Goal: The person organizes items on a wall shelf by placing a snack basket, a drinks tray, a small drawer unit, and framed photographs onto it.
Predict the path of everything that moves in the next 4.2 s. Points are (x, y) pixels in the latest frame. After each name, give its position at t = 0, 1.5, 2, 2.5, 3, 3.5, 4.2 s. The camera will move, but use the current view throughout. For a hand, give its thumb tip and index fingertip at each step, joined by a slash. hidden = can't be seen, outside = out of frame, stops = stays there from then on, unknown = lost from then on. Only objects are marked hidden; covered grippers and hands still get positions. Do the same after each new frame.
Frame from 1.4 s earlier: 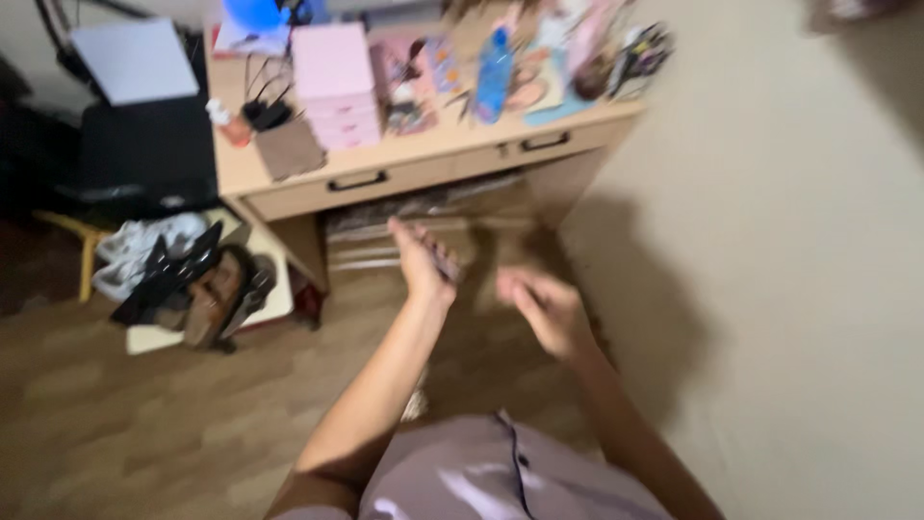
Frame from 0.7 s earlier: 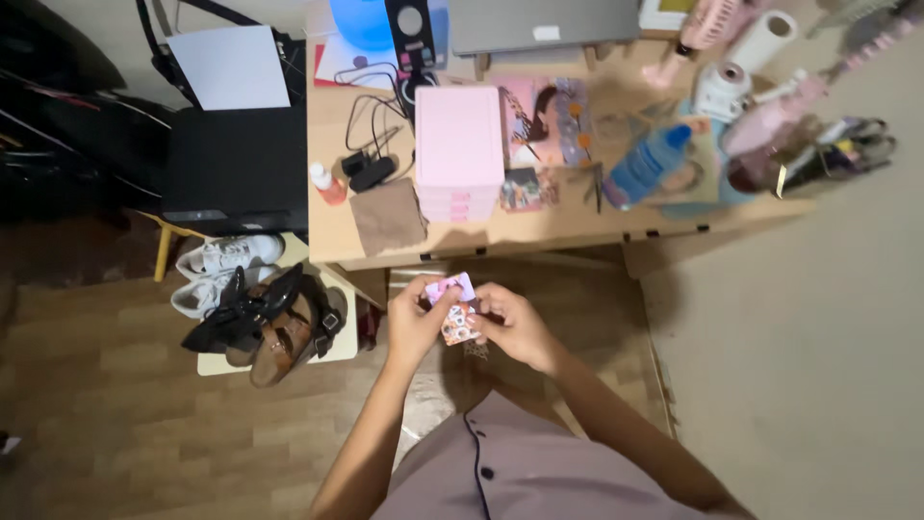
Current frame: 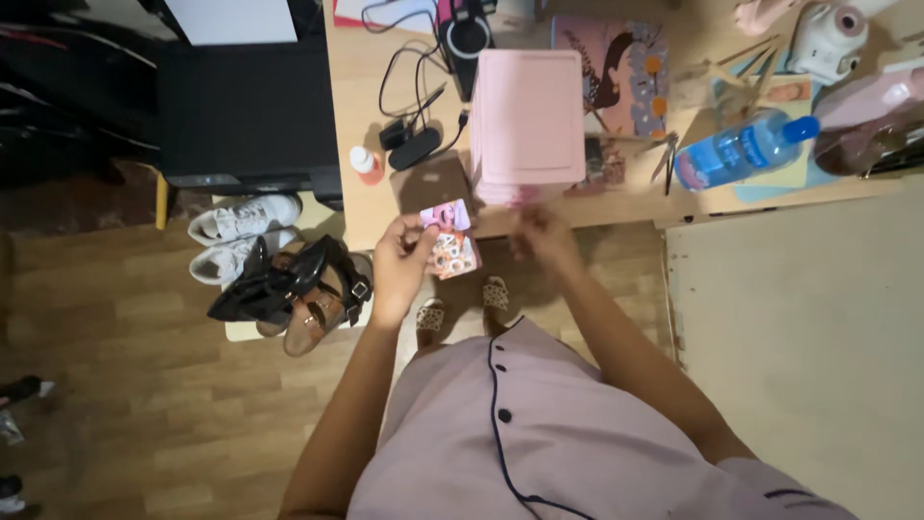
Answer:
pink and orange printed cards: (450, 240) (401, 254) (394, 293) (294, 371) (260, 418) (158, 452) outside
left hand: (433, 233)/(430, 226) (386, 254)/(383, 244) (404, 322)/(386, 308) (281, 387)/(282, 378) (265, 419)/(266, 411) (184, 454)/(168, 435) outside
right hand: (518, 220)/(516, 216) (477, 233)/(474, 234) (398, 281)/(385, 283) (286, 385)/(282, 365) (259, 414)/(272, 413) (154, 464)/(131, 454) outside

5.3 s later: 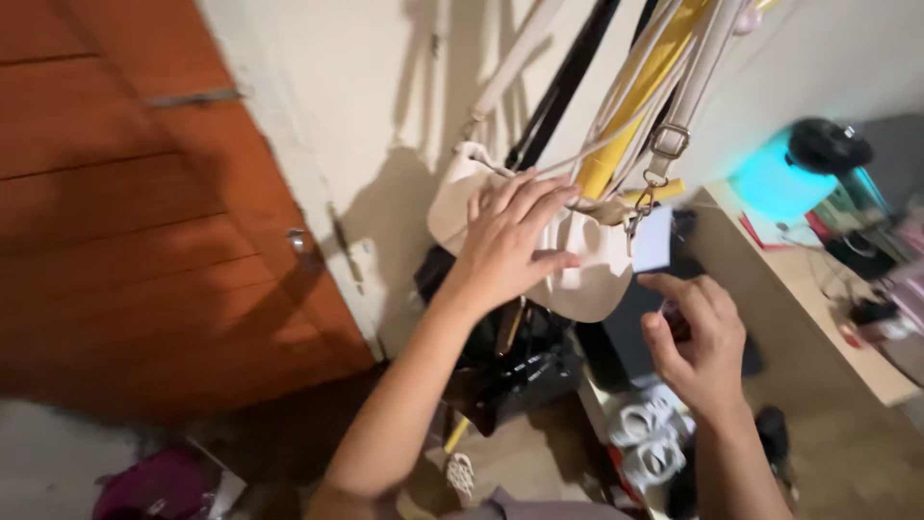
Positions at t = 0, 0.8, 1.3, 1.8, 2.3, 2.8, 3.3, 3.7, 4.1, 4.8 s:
pink and orange printed cards: (671, 315) (568, 203) (517, 147) hidden hidden hidden (670, 242) (680, 218) (645, 255) (634, 256)
cream shoulder bag: (556, 253) (487, 236) (473, 242) (479, 245) (486, 244) (496, 253) (495, 243) (502, 249) stops
left hand: (582, 260)/(571, 189) (515, 263)/(523, 250) (509, 259)/(509, 248) (512, 276)/(525, 259) (526, 291)/(525, 288) (480, 233)/(485, 216) (472, 252)/(475, 260) (483, 296)/(479, 302) (479, 286)/(469, 293) (472, 285)/(475, 300)
right hand: (647, 306)/(646, 283) (469, 183)/(453, 178) (471, 209)/(472, 205) (449, 188)/(458, 196) (470, 207)/(481, 211) (497, 216)/(507, 225) (533, 267)/(509, 249) (565, 231)/(548, 214) (536, 278)/(541, 274) (537, 271)/(543, 275)

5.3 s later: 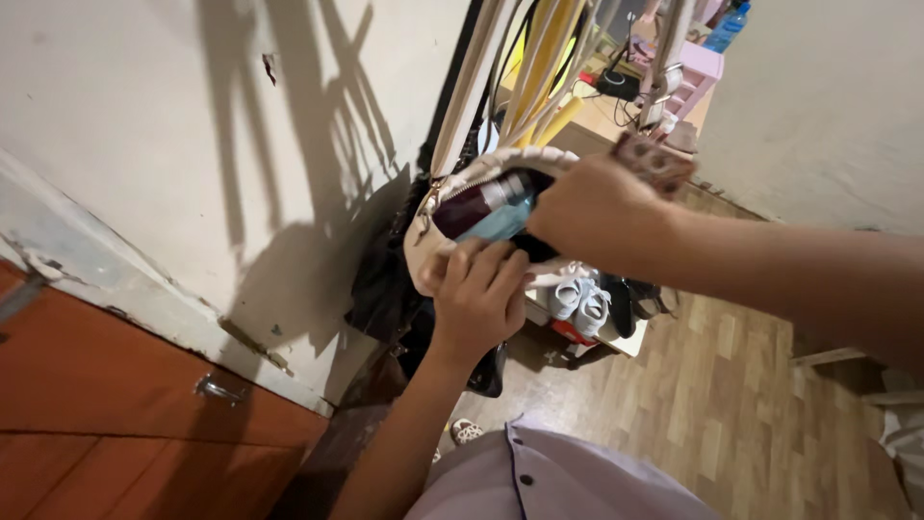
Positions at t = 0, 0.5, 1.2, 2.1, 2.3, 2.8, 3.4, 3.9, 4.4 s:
pink and orange printed cards: (653, 163) (678, 172) (688, 144) hidden hidden (668, 420) (660, 440) (707, 386) (618, 398)
cream shoulder bag: (502, 224) (538, 230) (551, 258) (451, 236) stops
black zip-around wallet: hidden (539, 243) (547, 231) (554, 184) (669, 250) (642, 313) (621, 297) (646, 365) (591, 358)
left hand: (522, 272)/(520, 255) (550, 288)/(555, 271) (557, 236)/(543, 198) (493, 187)/(478, 158) (635, 266)/(614, 220) (660, 333)/(630, 269) (616, 304)/(584, 248) (617, 402)/(667, 337) (605, 362)/(574, 322)
right hand: (577, 243)/(591, 235) (617, 223)/(639, 212) (586, 215)/(608, 204) (601, 254)/(631, 188) (701, 297)/(688, 265) (654, 342)/(648, 335) (645, 367)/(637, 386) (679, 329)/(676, 349) (641, 366)/(617, 372)

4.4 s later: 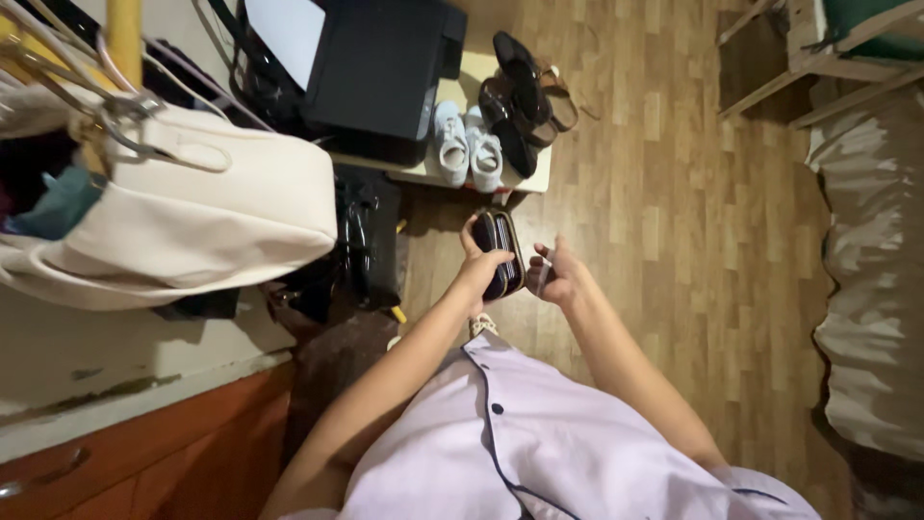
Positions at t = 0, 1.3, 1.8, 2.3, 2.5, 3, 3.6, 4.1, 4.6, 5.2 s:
pink and orange printed cards: (544, 274) (601, 229) (589, 219) (598, 219) (600, 218) (604, 216) (583, 238) (510, 253) stops
black zip-around wallet: (498, 253) (493, 250) (492, 250) (493, 251) (493, 252) (493, 254) (484, 260) (484, 256) (470, 258) (476, 258)
left hand: (510, 254)/(473, 220) (461, 282)/(455, 213) (449, 276)/(445, 214) (440, 276)/(447, 214) (439, 280)/(450, 216) (438, 283)/(450, 219) (426, 285)/(442, 217) (513, 274)/(454, 208) (496, 260)/(442, 214) (486, 268)/(448, 217)
right hand: (559, 234)/(537, 250) (624, 221)/(611, 219) (603, 217)/(600, 202) (604, 229)/(606, 189) (606, 229)/(611, 182) (606, 228)/(649, 187) (578, 251)/(634, 217) (513, 271)/(521, 241) (514, 268)/(516, 243) (509, 262)/(514, 221)

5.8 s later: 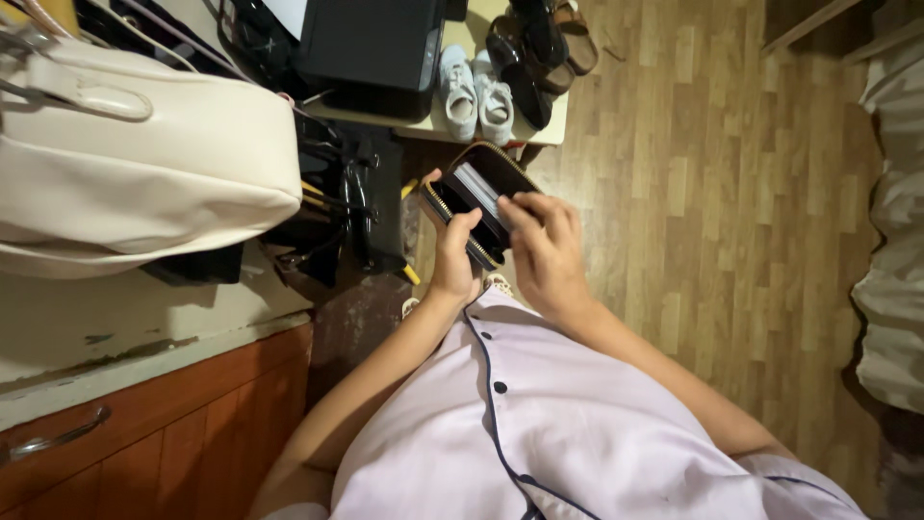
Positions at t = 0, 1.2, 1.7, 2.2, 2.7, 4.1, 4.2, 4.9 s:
cream shoulder bag: (137, 159) (137, 159) (137, 159) (137, 159) (137, 159) (171, 171) (186, 167) (284, 161)
black zip-around wallet: (481, 199) (509, 240) (510, 253) (497, 220) (501, 163) (225, 157) (234, 154) (150, 68)
left hand: (471, 215)/(442, 171) (516, 209)/(534, 217) (526, 233)/(532, 231) (506, 189)/(510, 195) (462, 151)/(470, 155) (219, 243)/(222, 241) (218, 234)/(221, 236) (201, 192)/(191, 166)
right hand: (520, 233)/(505, 201) (524, 199)/(507, 186) (537, 195)/(525, 187) (582, 224)/(569, 222) (532, 247)/(517, 233) (264, 129)/(223, 97) (252, 138)/(231, 110) (201, 96)/(192, 19)

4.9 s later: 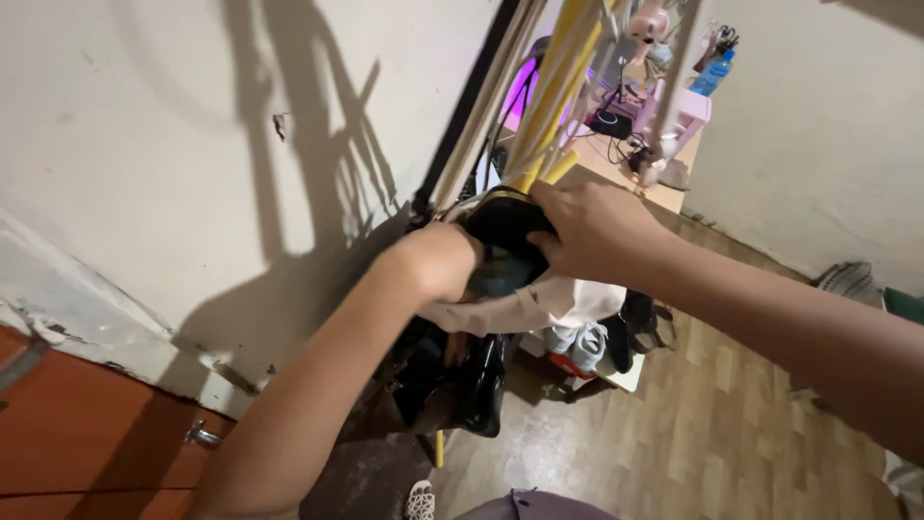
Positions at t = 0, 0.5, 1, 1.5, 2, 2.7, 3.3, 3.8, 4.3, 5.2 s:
cream shoulder bag: (520, 289) (516, 271) (521, 263) (516, 272) (508, 275) (515, 251) (526, 251) (516, 256) (503, 271) (500, 263)
left hand: (460, 293)/(454, 275) (456, 235)/(471, 223) (460, 212)/(461, 227) (463, 213)/(458, 223) (443, 222)/(444, 224) (539, 226)/(536, 218) (558, 199)/(558, 180) (540, 192)/(576, 154) (536, 213)/(538, 208) (507, 227)/(491, 227)
right hand: (534, 244)/(547, 209) (549, 234)/(537, 186) (549, 257)/(535, 228) (560, 247)/(552, 241) (534, 233)/(529, 222) (616, 200)/(664, 145) (595, 218)/(605, 191) (572, 190)/(580, 176) (569, 187)/(577, 200) (554, 233)/(584, 237)

